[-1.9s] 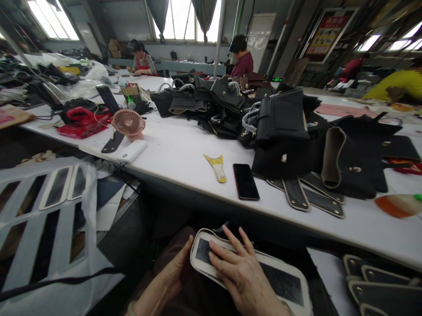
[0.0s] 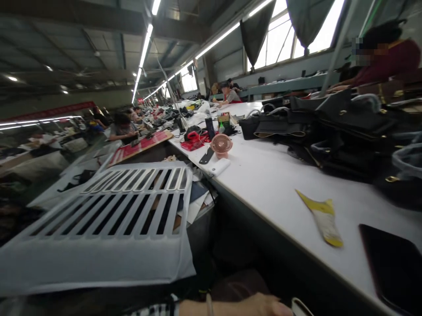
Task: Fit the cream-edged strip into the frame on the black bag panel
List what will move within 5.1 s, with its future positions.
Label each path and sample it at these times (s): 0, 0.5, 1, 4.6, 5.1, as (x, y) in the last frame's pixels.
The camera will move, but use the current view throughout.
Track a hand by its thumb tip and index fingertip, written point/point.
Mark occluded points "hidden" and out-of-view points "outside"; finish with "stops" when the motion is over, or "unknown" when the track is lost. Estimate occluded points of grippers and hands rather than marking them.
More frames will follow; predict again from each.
black bag with cream-edged base panel: (303, 309) outside outside outside outside

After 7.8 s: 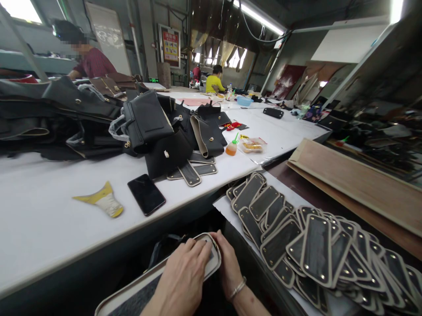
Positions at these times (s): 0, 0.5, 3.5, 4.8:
black bag with cream-edged base panel: (158, 281) (174, 280) (167, 276) (159, 295)
left hand: (202, 262)/(213, 249) (202, 236)/(212, 241) (180, 303)/(180, 277) (221, 289)/(213, 247)
right hand: (217, 233)/(207, 240) (212, 252)/(208, 245) unknown

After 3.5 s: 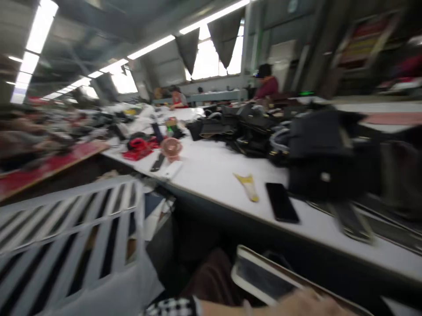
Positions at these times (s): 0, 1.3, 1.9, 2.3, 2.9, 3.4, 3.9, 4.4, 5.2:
black bag with cream-edged base panel: (287, 285) (275, 289) (277, 280) (277, 281) (289, 291) (292, 289) (297, 287) stops
left hand: outside/(302, 306) outside outside outside (361, 306)/outside (360, 303)/outside (360, 306)/outside (351, 297)/(363, 314) (352, 302)/outside

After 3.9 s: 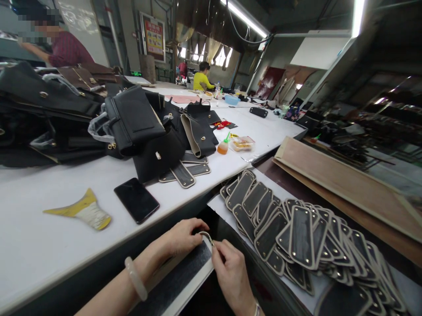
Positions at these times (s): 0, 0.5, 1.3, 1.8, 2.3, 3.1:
black bag with cream-edged base panel: (171, 281) (171, 279) (171, 281) (172, 288) (165, 286) (166, 295)
left hand: (200, 237)/(210, 235) (197, 236)/(203, 237) (198, 240)/(207, 240) (198, 243)/(207, 243) (187, 241)/(200, 226) outside/(109, 311)
right hand: (213, 246)/(210, 259) (214, 250)/(212, 262) (208, 247)/(217, 265) (204, 247)/(210, 242) (197, 249)/(194, 249) (201, 249)/(193, 234)

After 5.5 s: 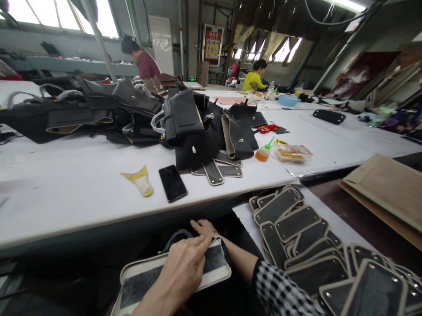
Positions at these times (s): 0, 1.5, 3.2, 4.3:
black bag with cream-edged base panel: (173, 274) (172, 272) (165, 282) (167, 277)
left hand: (200, 253)/(215, 241) (183, 255)/(195, 247) unknown
right hand: (190, 222)/(193, 228) (195, 231)/(201, 239) (136, 265)/(141, 266) (134, 269)/(128, 262)

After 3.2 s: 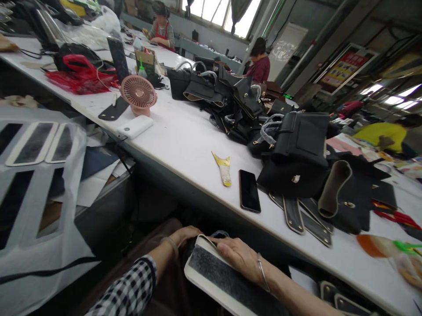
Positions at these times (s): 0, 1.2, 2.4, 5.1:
black bag with cream-edged base panel: (234, 283) (237, 281) (242, 281) (229, 273)
right hand: (218, 243)/(206, 240) (214, 243)/(202, 229) (259, 243)/(245, 236) (282, 313)/(260, 301)

